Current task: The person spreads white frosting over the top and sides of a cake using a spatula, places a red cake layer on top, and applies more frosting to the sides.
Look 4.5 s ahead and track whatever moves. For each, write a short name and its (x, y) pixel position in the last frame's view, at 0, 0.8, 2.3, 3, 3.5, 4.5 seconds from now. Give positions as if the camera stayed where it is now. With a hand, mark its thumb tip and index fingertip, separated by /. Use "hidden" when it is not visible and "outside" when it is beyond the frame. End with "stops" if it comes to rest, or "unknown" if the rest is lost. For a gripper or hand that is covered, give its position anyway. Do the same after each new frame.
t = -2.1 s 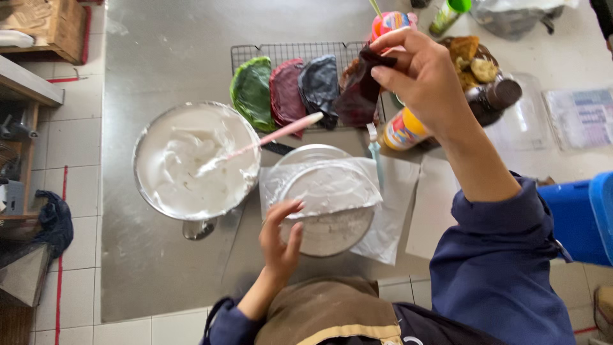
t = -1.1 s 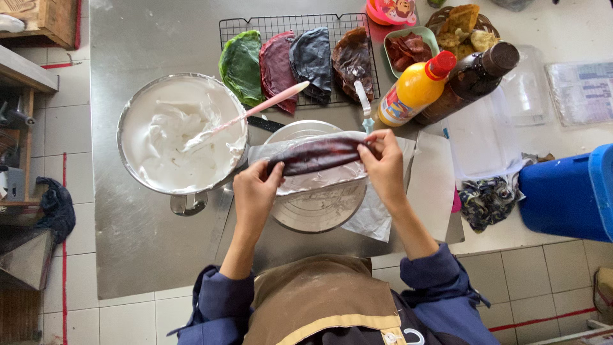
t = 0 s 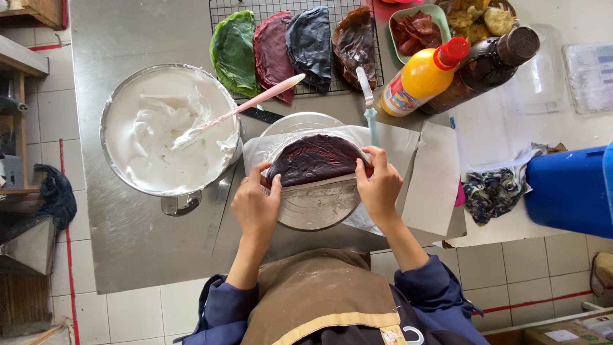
dark red half-round cake layer: (317, 160) (315, 162) (317, 163) (305, 169) stops
pink silicone spatula: (239, 109) (239, 109) (239, 109) (226, 123) (247, 128) (246, 125)
left hand: (277, 177)/(268, 164) (274, 174)/(261, 160) (324, 194)/(307, 156) (197, 195)/(145, 192) stops
right hand: (359, 160)/(365, 151) (364, 176)/(376, 163) (330, 185)/(334, 153) (257, 118)/(261, 109) (247, 124)/(280, 117) (240, 122)/(270, 115)

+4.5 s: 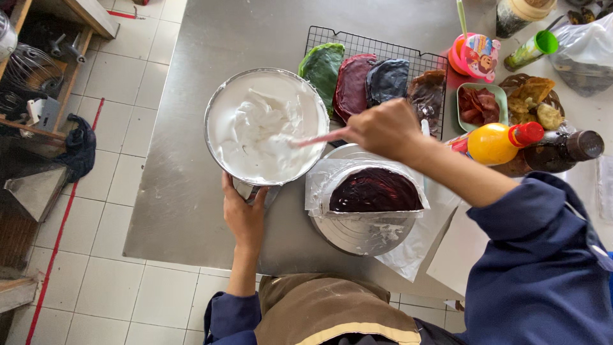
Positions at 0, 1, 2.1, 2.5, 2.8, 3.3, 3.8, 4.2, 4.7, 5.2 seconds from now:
dark red half-round cake layer: (375, 192) (375, 192) (377, 191) (376, 189) (377, 192) (376, 190) (395, 196) (394, 194) (394, 194) (399, 192)
pink silicone spatula: (330, 137) (401, 190) (315, 121) (330, 118) stops
offset spatula with light blue handle: (425, 128) (425, 128) (425, 128) (425, 128) (430, 157) (467, 203) (425, 219) (446, 219) (417, 227) (436, 210)
round metal cake turntable: (364, 201) (364, 201) (361, 198) (359, 196) (362, 200) (359, 196) (376, 201) stops
left hand: (266, 187)/(224, 168) (276, 197)/(226, 197) (305, 207)/(312, 201) (309, 215)/(312, 205) (313, 217)/(316, 207) (310, 219)/(313, 210) (326, 222)/(327, 210) (327, 223)/(329, 211) (331, 228)/(335, 226) (333, 227)/(337, 222)
right hand: (338, 134)/(364, 136) (441, 211)/(439, 205) (342, 120)/(350, 105) (429, 153)/(428, 160) (417, 171)/(425, 171) (458, 213)/(458, 202) (409, 231)/(410, 222) (424, 232)/(426, 228) (394, 242)/(392, 231) (410, 225)/(416, 227)

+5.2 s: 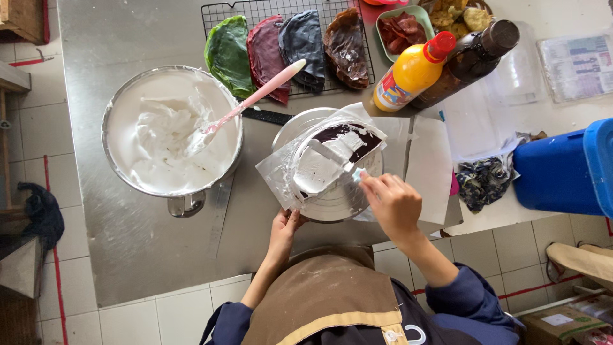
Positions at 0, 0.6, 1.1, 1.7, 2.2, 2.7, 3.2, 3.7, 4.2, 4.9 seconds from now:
offset spatula with light blue handle: (352, 171) (356, 170) (361, 162) (368, 146) (384, 127) (381, 128) (381, 130) (388, 132) (396, 129) (372, 154)
left hand: (297, 211)/(302, 203) (299, 213)/(304, 208) (306, 218)/(312, 214) (270, 208)/(292, 196) (269, 211)/(290, 200) (273, 212)/(294, 202) (274, 211)/(294, 201) (272, 210)/(291, 199) stops
right hand: (361, 184)/(366, 185) (353, 189)/(355, 184) (360, 173)/(364, 174) (365, 171)/(366, 165) (376, 158)/(381, 157) (376, 158)/(382, 159) (379, 157)/(383, 154) (388, 159)/(394, 161) (394, 157)/(399, 156) (374, 178)/(380, 180)

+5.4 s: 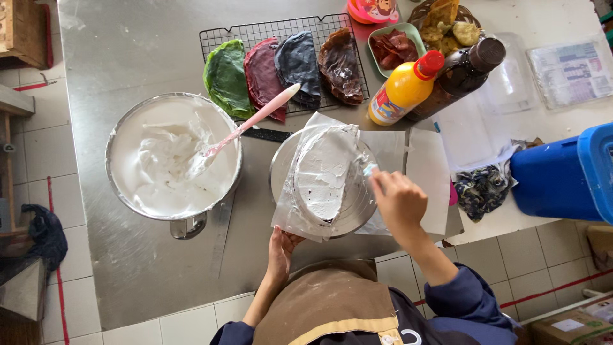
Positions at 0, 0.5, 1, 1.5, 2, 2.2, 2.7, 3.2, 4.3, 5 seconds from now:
offset spatula with light blue handle: (368, 167) (373, 163) (373, 160) (357, 171) (338, 183) (345, 177) (366, 193) (337, 217) (368, 168) (339, 214)
left hand: (275, 225)/(295, 217) (278, 226)/(296, 218) (279, 227)/(296, 219) (278, 226)/(294, 216) (274, 225)/(293, 214) (273, 226)/(290, 213) (261, 224)/(276, 206) (269, 227)/(286, 210) stops
right hand: (370, 179)/(375, 181) (381, 174)/(386, 171) (375, 171)/(384, 171) (360, 183)/(364, 177) (351, 187)/(355, 185) (355, 190)/(357, 185) (371, 209)/(374, 202) (350, 228)/(352, 224) (378, 174)/(384, 172) (351, 221)/(352, 215)

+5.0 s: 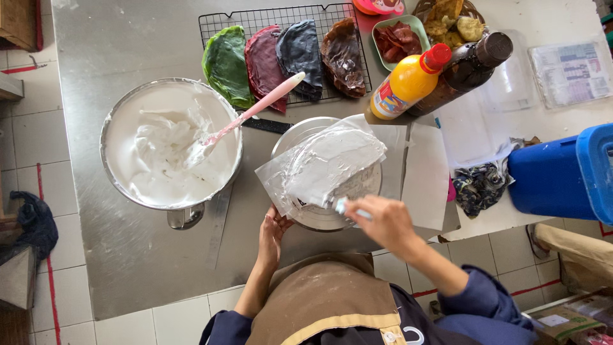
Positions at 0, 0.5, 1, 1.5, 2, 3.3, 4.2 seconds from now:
offset spatula with light blue handle: (338, 204) (341, 197) (347, 197) (338, 196) (343, 190) (347, 83) (311, 114)
left hand: (268, 214)/(281, 196) (270, 215)/(286, 201) (278, 218)/(290, 203) stops
right hand: (350, 210)/(352, 205) (353, 208)/(357, 207) (355, 206)/(357, 202) (347, 209)/(350, 206) (350, 204)/(352, 199) (354, 83)/(371, 61) (321, 116)/(330, 94)

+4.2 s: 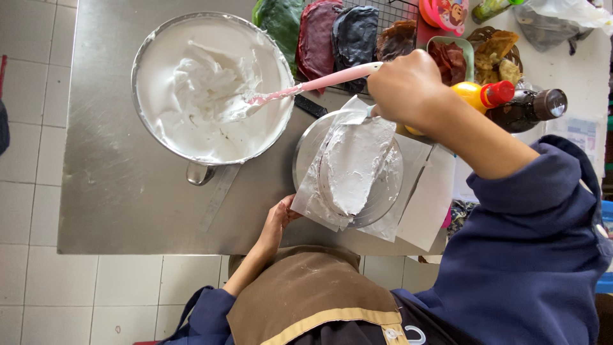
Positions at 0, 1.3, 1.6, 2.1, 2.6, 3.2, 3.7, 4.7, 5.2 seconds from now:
offset spatula with light blue handle: (369, 112) (365, 208) (348, 254) (391, 212) (410, 190) (430, 168) (332, 145) (409, 127) (408, 155)
half-round frosted cake on its board: (354, 166) (358, 166) (358, 172) (359, 168) (357, 169) (356, 166) (347, 175) (341, 176) (341, 179)
round metal cake turntable: (348, 170) (348, 173) (348, 177) (349, 175) (349, 175) (350, 175) (350, 177) (336, 185) (335, 186)
left hand: (280, 201)/(305, 194) (276, 200)/(298, 188) (274, 199)/(296, 186) (276, 204)/(298, 190) (277, 203)/(301, 191) (278, 202)/(301, 193) (280, 203)/(300, 193) (258, 196)/(278, 186) (255, 192)/(277, 187)
right hand: (378, 118)/(395, 99) (353, 223)/(362, 218) (380, 240)/(386, 238) (398, 217)/(402, 202) (411, 201)/(419, 188) (433, 183)/(438, 172) (358, 164)/(356, 146) (401, 142)/(405, 138) (387, 100)/(387, 97)

